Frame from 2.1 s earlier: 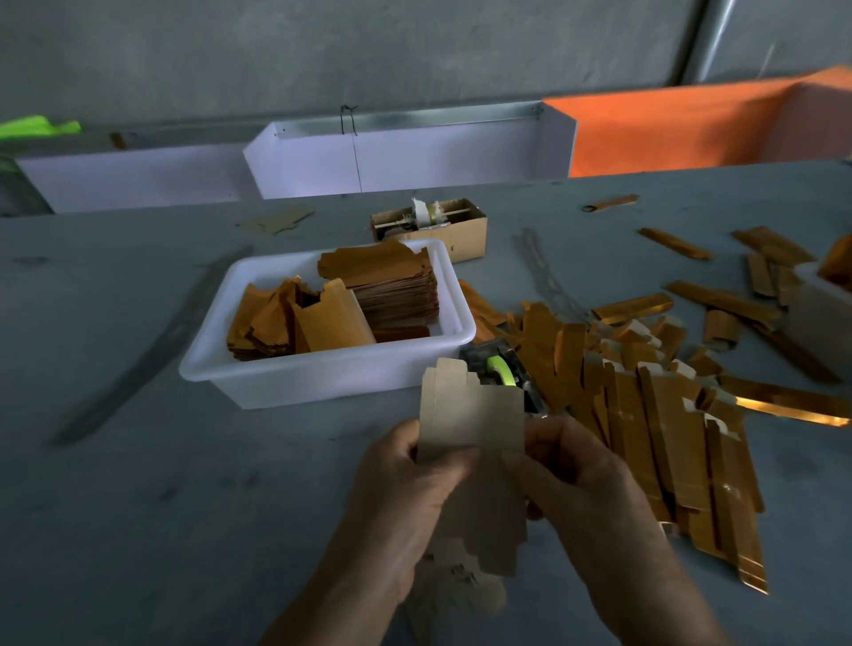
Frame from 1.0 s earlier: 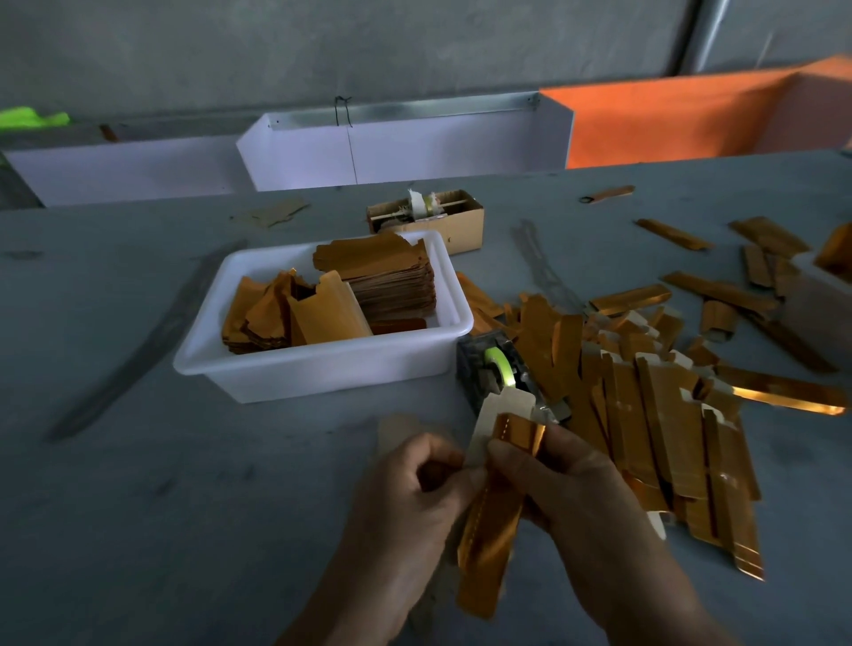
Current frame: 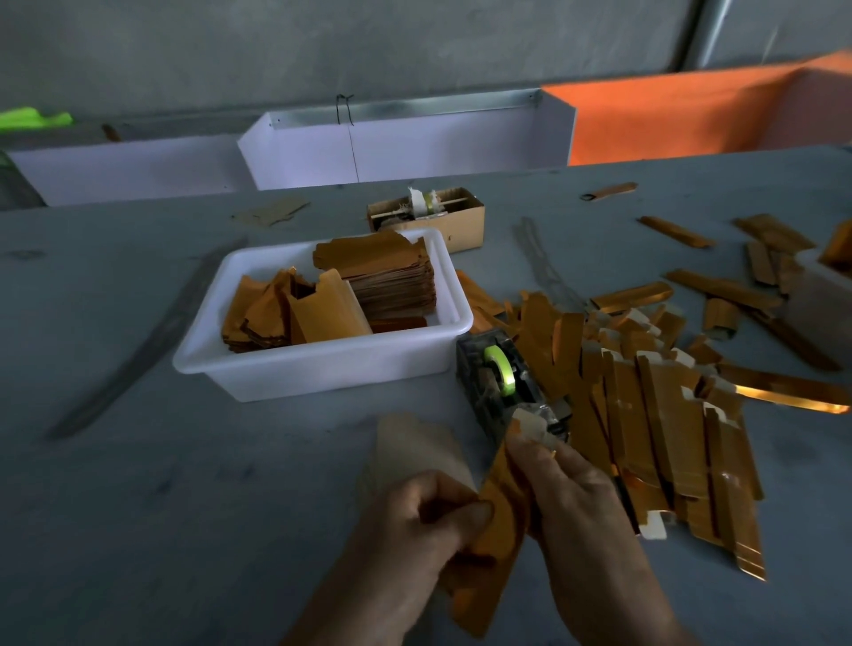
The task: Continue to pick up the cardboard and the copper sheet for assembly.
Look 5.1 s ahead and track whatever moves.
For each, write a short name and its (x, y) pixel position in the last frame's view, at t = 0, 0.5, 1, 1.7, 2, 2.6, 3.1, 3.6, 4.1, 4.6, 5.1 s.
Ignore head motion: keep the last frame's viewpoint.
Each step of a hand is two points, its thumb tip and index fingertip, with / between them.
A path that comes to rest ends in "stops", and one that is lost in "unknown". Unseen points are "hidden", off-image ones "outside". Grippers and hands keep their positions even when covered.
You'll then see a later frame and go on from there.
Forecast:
copper foil carton blank: (498, 522) (475, 449) (519, 441) (531, 436) (543, 439) (540, 444) (530, 464) (528, 469) (526, 433) (524, 478) (588, 406)
left hand: (490, 510)/(490, 522) (465, 443)/(471, 455) (509, 429)/(516, 440) (516, 423)/(526, 437) (524, 418)/(530, 426) (529, 417)/(533, 429) (530, 448)/(536, 455) (525, 446)/(538, 469) (500, 444)/(514, 462) (506, 449)/(524, 475) (410, 465)/(372, 454)
right hand: (506, 435)/(492, 471) (542, 405)/(537, 404) (525, 413)/(525, 424) (538, 432)/(545, 455) (544, 438)/(543, 451) (579, 427)/(574, 429) (531, 444)/(534, 402) (528, 445)/(546, 420) (501, 442)/(561, 415) (526, 445)/(515, 430) (609, 375)/(620, 340)

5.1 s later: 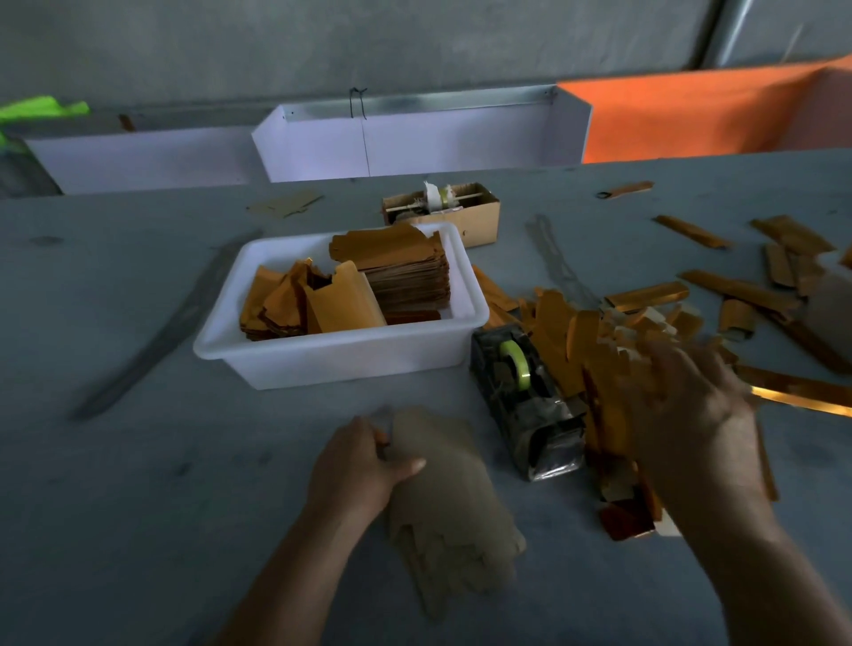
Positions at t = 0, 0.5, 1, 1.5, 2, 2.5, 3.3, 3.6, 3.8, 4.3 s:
copper foil carton blank: (446, 480) (434, 449) (470, 455) (471, 457) (478, 472) (509, 491) (507, 483) (498, 463) (497, 440) (525, 432)
left hand: (424, 456)/(386, 444) (399, 417)/(391, 424) (459, 426)/(443, 427) (475, 441)/(472, 426) (479, 450)/(502, 443) (499, 463)/(489, 455) (497, 491)/(485, 479) (491, 461)/(497, 460) (484, 433)/(493, 444) (510, 424)/(523, 434)
right hand: (626, 371)/(638, 337) (554, 423)/(546, 402) (485, 458)/(490, 437) (492, 455)/(505, 450) (489, 452)/(494, 453) (505, 449)/(498, 442) (496, 445)/(489, 458) (549, 408)/(528, 417) (577, 396)/(573, 400) (534, 411)/(537, 420)

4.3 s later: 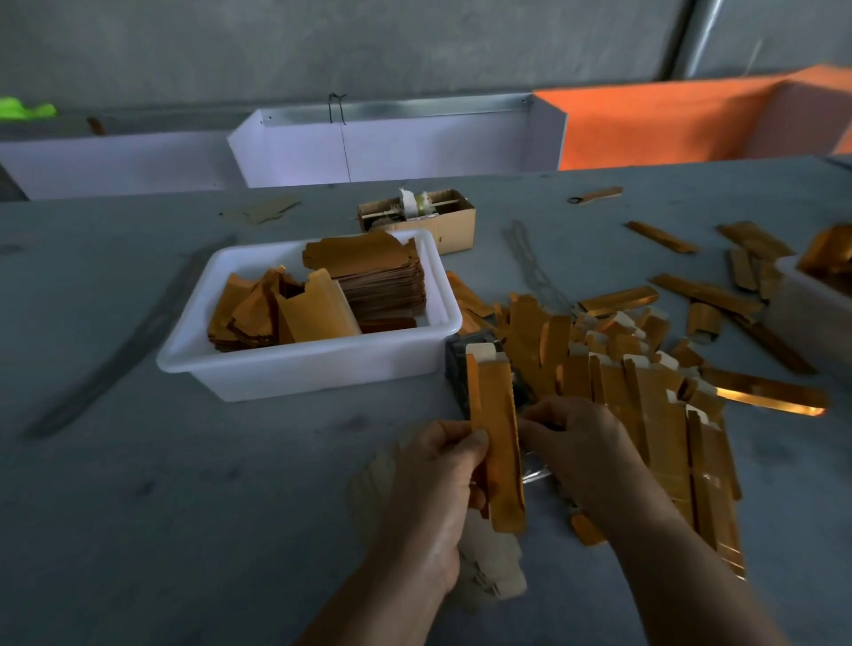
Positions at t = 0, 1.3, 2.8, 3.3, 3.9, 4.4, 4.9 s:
copper foil carton blank: (497, 440) (517, 436) (519, 429) (513, 469) (634, 421) stops
copper foil carton blank: hidden hidden hidden hidden (452, 508) (427, 478) (428, 492)
left hand: (481, 432)/(494, 442) (508, 416)/(514, 422) (494, 442)/(514, 460) (492, 447)/(484, 442) (418, 448)/(402, 446) (379, 398)/(379, 406) (418, 441)/(400, 437)
right hand: (505, 418)/(508, 427) (548, 447)/(542, 444) (494, 434)/(544, 411) (510, 448)/(498, 445) (538, 438)/(538, 406) (476, 466)/(483, 472) (458, 506)/(457, 517)

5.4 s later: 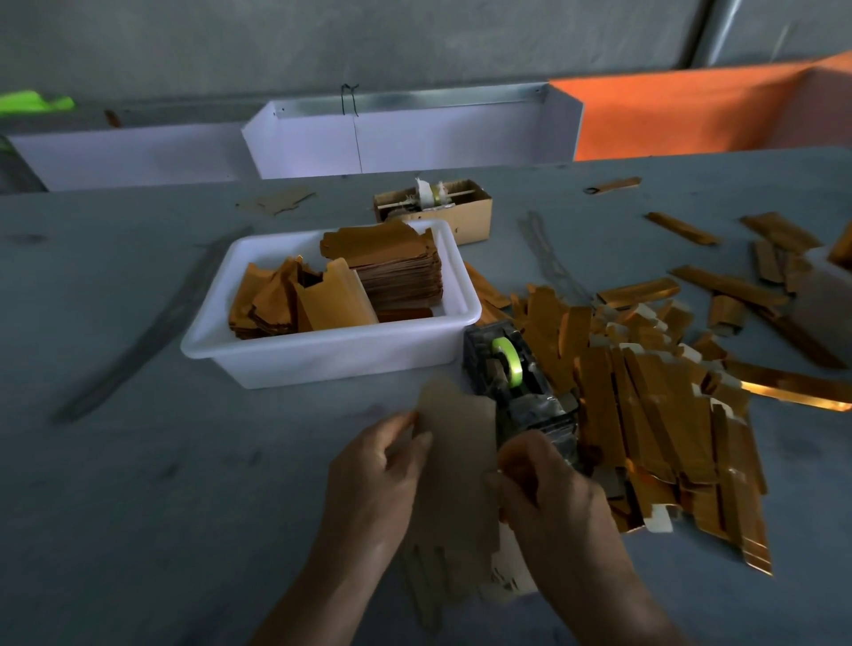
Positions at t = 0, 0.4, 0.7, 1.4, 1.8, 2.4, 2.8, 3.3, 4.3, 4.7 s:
copper foil carton blank: (455, 477) (448, 471) (426, 434) (459, 471) (453, 459) (484, 505) (492, 499) (514, 463) (508, 433) (528, 432)
left hand: (425, 429)/(414, 401) (435, 433)/(415, 448) (406, 403)/(401, 429) (464, 450)/(454, 431) (478, 475)/(484, 448) (490, 469)/(502, 460) (485, 472)/(480, 471) (536, 590)/(514, 536) (493, 422)/(501, 439) (515, 422)/(523, 440)
right hand: (486, 471)/(497, 473) (499, 469)/(498, 478) (475, 466)/(496, 459) (479, 472)/(496, 470) (457, 482)/(480, 479) (483, 472)/(476, 460) (488, 461)/(491, 455) (486, 443)/(487, 456) (540, 395)/(546, 406) (530, 407)/(537, 415)

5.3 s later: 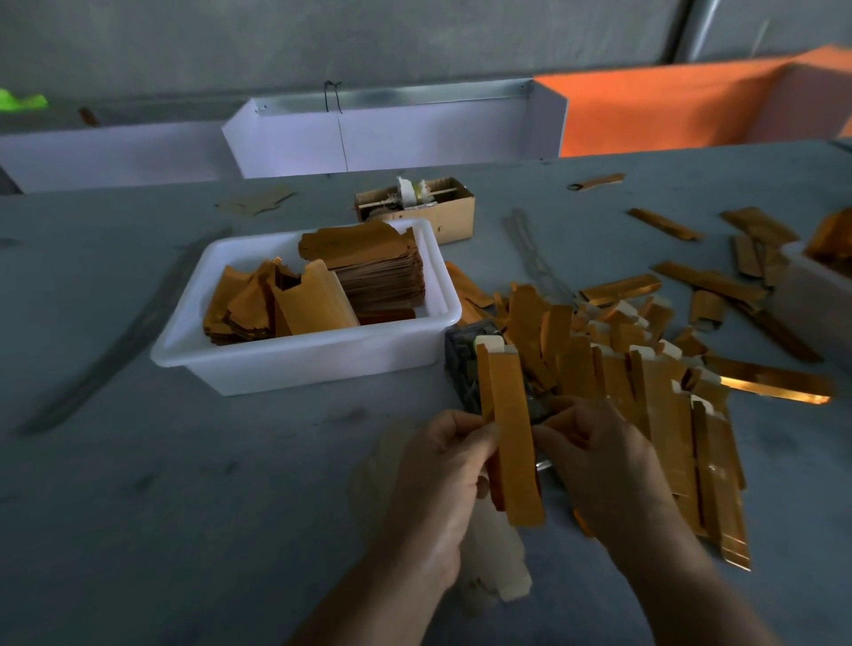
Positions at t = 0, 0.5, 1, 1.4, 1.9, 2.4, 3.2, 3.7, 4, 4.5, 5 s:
copper foil carton blank: (509, 433) (521, 430) (524, 435) (519, 453) (520, 453) (522, 416) (610, 419) (677, 421) stops
copper foil carton blank: hidden hidden hidden hidden hidden hidden (437, 503) (426, 483) (437, 473) (444, 468) (466, 494)
left hand: (502, 418)/(509, 436) (508, 410)/(514, 423) (522, 418)/(524, 434) (528, 442)/(528, 441) (522, 440)/(530, 452) (490, 441)/(502, 454) (420, 472)/(362, 469) (403, 444)/(392, 449) (454, 468)/(436, 444) (454, 459)/(451, 443) (467, 469)/(489, 467)
right hand: (530, 425)/(534, 448) (527, 430)/(526, 444) (567, 429)/(557, 427) (526, 440)/(521, 384) (518, 443)/(539, 415) (498, 434)/(554, 414) (598, 389)/(590, 372) (454, 488)/(463, 454) (457, 483)/(460, 474) (448, 470)/(478, 465) (468, 462)/(491, 459)

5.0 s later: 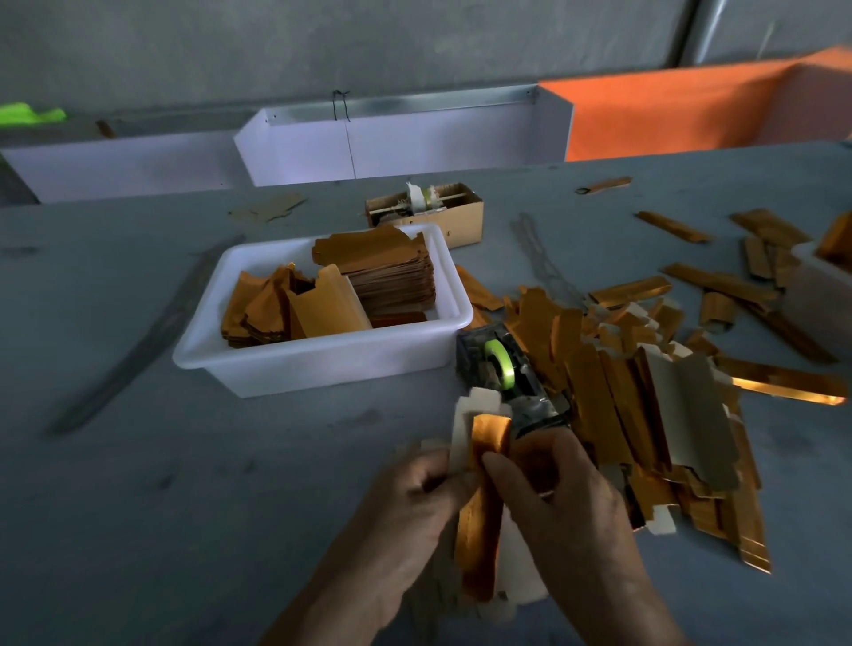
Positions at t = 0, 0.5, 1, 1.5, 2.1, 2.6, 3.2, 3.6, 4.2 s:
copper foil carton blank: (481, 493) (513, 470) (513, 499) (505, 444) (521, 449) (542, 436) (545, 452) (545, 457) (551, 401)
left hand: (481, 467)/(503, 466) (480, 482)/(489, 477) (500, 501)/(499, 493) (483, 432)/(495, 450) (503, 434)/(514, 450) (526, 410)/(535, 423) (544, 435)/(550, 440) (548, 433)/(556, 452) (530, 425)/(543, 438)
right hand: (482, 460)/(505, 457) (495, 469)/(497, 449) (507, 460)/(496, 477) (530, 408)/(532, 415) (539, 418)/(544, 438) (546, 432)/(547, 426) (550, 442)/(533, 417) (544, 443)/(561, 418) (530, 432)/(567, 406)

